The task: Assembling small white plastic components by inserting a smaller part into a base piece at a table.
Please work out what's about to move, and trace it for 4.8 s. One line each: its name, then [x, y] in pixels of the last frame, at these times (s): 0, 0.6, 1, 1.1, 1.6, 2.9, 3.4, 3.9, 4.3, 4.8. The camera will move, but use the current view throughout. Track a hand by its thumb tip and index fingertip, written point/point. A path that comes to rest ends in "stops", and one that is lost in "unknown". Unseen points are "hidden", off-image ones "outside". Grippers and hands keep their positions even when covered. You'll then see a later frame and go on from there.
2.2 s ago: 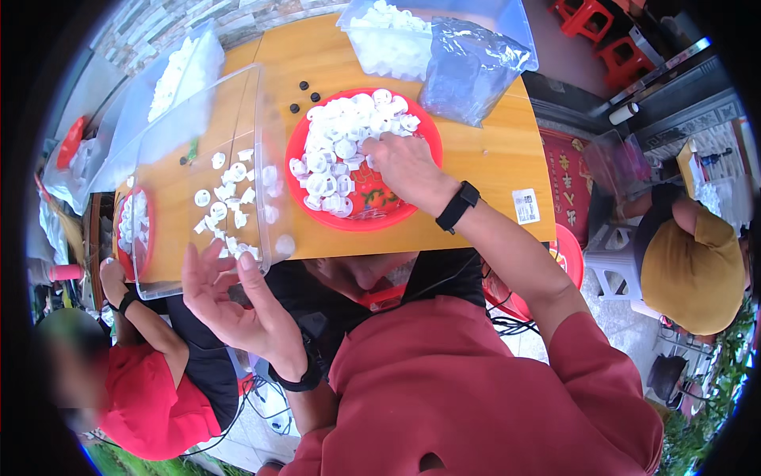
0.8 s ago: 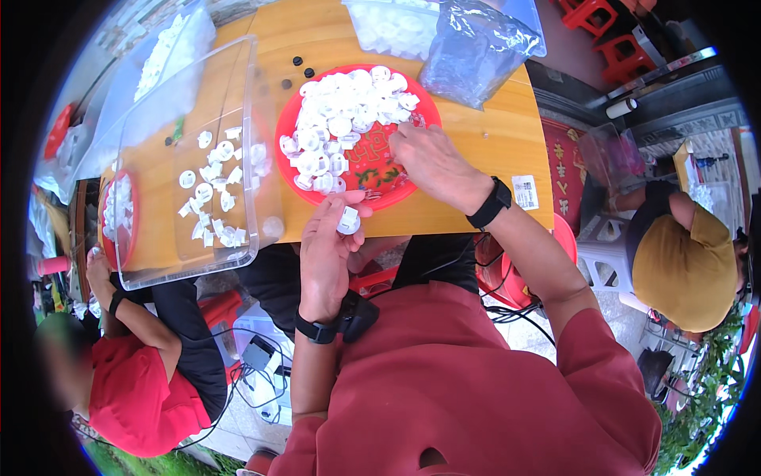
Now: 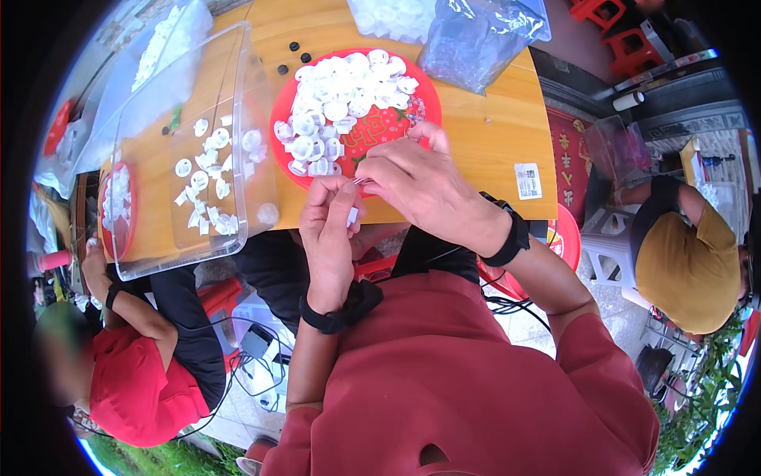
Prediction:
white plastic base: [351, 217] [339, 219] [340, 218] [341, 217] [342, 215] [355, 184] [337, 175] [350, 180] stops
left hand: [349, 183]/[355, 188] [337, 187]/[346, 187] [344, 190]/[350, 180] [345, 189]/[352, 183] [326, 180]/[354, 184] [354, 199]/[336, 160] [338, 189]/[335, 170] [349, 194]/[341, 171] stops
right hand: [375, 185]/[374, 179] [370, 184]/[369, 179] [371, 185]/[375, 180] [370, 188]/[375, 184] [374, 184]/[371, 176] [373, 190]/[362, 188] [372, 177]/[362, 176] [380, 186]/[384, 179] [381, 187]/[385, 179] [375, 200]/[387, 182]

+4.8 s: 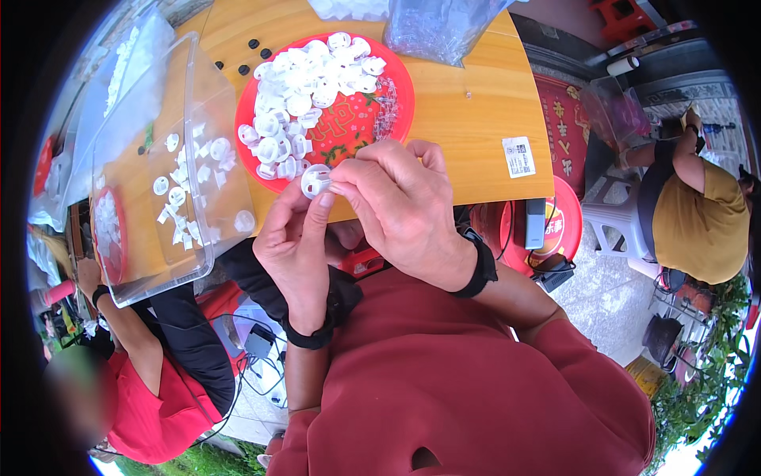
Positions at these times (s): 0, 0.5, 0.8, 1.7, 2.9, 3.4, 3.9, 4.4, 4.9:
white plastic base: [316, 181] [310, 183] [309, 189] [313, 186] [324, 184] [324, 186] [324, 189] [322, 189] [312, 202]
left hand: [322, 197]/[309, 173] [323, 194]/[302, 177] [318, 198]/[301, 179] [327, 200]/[310, 170] [329, 202]/[316, 175] [333, 202]/[322, 181] [329, 204]/[317, 185] [320, 204]/[311, 185] [306, 220]/[300, 200]
right hand: [343, 200]/[350, 181] [340, 189]/[339, 178] [343, 196]/[340, 184] [344, 186]/[348, 177] [342, 198]/[331, 161] [339, 209]/[330, 179] [334, 207]/[329, 182] [331, 208]/[322, 179] [322, 226]/[312, 191]

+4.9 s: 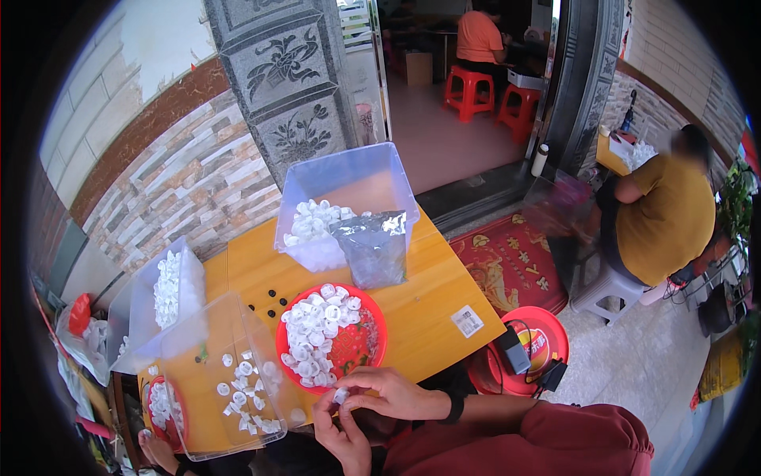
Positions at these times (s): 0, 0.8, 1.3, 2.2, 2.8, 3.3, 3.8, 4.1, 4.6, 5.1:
white plastic base: [341, 395] [346, 387] [332, 385] [279, 431] [286, 406] stops
white plastic base: hidden hidden hidden hidden [330, 362] [336, 384] [334, 394] [337, 397] [348, 396] [351, 395]
left hand: [340, 404]/[333, 394] [343, 399]/[335, 386] [326, 397]/[319, 386] [273, 437]/[260, 428] [307, 430]/[300, 425] [344, 389]/[328, 374] [331, 392]/[329, 383] [331, 393]/[332, 383] [340, 388]/[339, 376] [341, 386]/[345, 384]
right hand: [349, 404]/[338, 387] [349, 400]/[337, 378] [332, 398]/[322, 379] [348, 395]/[341, 384] [340, 360]/[327, 353] [340, 377]/[339, 375] [358, 358]/[355, 351] [355, 355]/[349, 348] [341, 364]/[342, 359] [340, 381]/[336, 378]

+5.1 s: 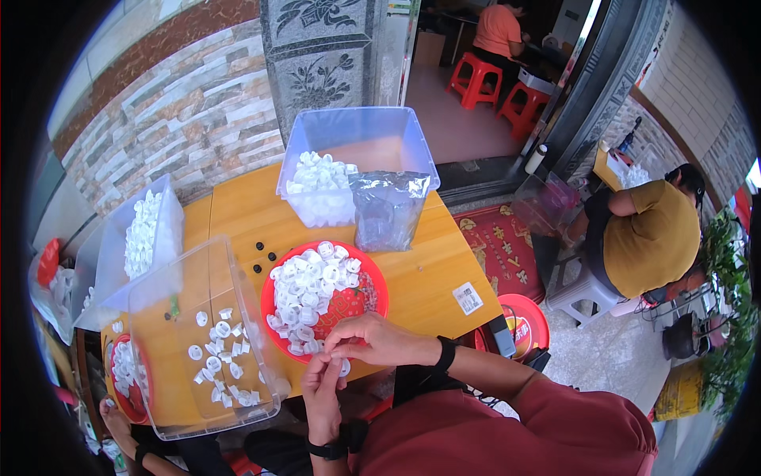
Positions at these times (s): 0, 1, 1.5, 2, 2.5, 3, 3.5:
white plastic base: [344, 368] [337, 371] [347, 367] [340, 352] [343, 360] [346, 368] [350, 364]
small LED with wire legs: hidden [344, 357] [351, 353] [354, 341] [347, 346] [344, 354] hidden
right hand: [336, 352]/[331, 348] [353, 356]/[354, 350] [361, 350]/[356, 344] [365, 338]/[360, 333] [359, 344]/[358, 340] [356, 356]/[357, 348] [359, 352]/[359, 345]

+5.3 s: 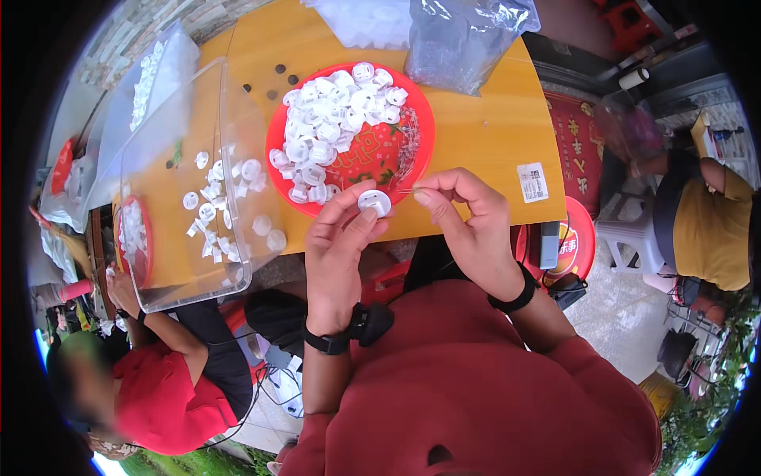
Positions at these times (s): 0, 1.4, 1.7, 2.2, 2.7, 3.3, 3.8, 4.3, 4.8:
white plastic base: [373, 203] [362, 209] [360, 209] [359, 209] [357, 209] [357, 212] [363, 215] [371, 220] [371, 224]
small LED with wire legs: [405, 190] [370, 211] [368, 209] [369, 210] [369, 211] [369, 214] hidden hidden hidden
left hand: [371, 210]/[369, 183] [366, 220]/[355, 190] [364, 218]/[354, 190] [365, 219]/[352, 191] [367, 219]/[353, 188] [369, 221]/[355, 193] [370, 228]/[361, 197] [376, 234]/[357, 213] [370, 237]/[357, 218]
right hand: [421, 194]/[423, 185] [386, 215]/[390, 211] [386, 215]/[390, 210] [385, 216]/[391, 212] [385, 215]/[394, 213] [384, 218]/[392, 216] [383, 221]/[390, 218] [382, 241]/[374, 208] [380, 245]/[371, 214]

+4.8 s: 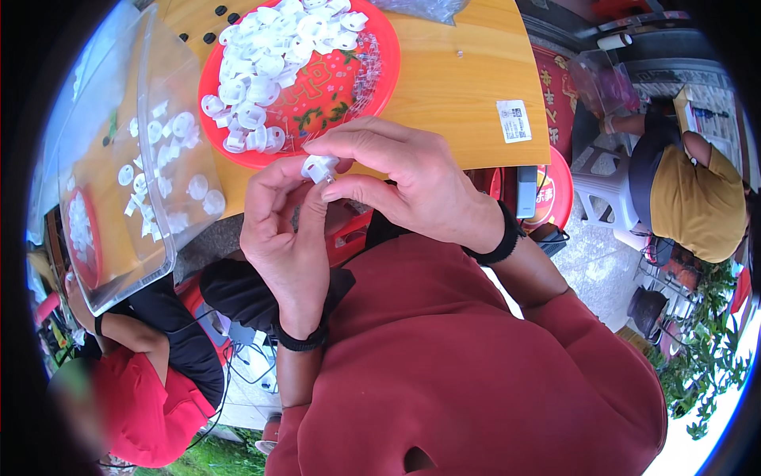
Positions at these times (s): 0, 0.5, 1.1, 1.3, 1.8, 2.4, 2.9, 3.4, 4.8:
white plastic base: [319, 168] [324, 173] [317, 168] [323, 162] [327, 170] [324, 171] [323, 173] [329, 174] [332, 179]
small LED with wire legs: hidden hidden [330, 173] [332, 173] [338, 175] [337, 173] [339, 179] [343, 180] [343, 188]
left hand: [320, 185]/[302, 162] [325, 184]/[306, 167] [317, 183]/[306, 170] [327, 183]/[323, 172] [331, 184]/[317, 175] [326, 187]/[309, 177] [333, 191]/[307, 173] [337, 193]/[312, 176] [328, 193]/[316, 176]
right hand: [332, 193]/[318, 153] [337, 188]/[325, 152] [344, 173]/[342, 167] [342, 173]/[337, 177] [348, 173]/[342, 175] [346, 169]/[340, 176] [347, 165]/[332, 152] [351, 182]/[327, 156] [348, 194]/[324, 162]

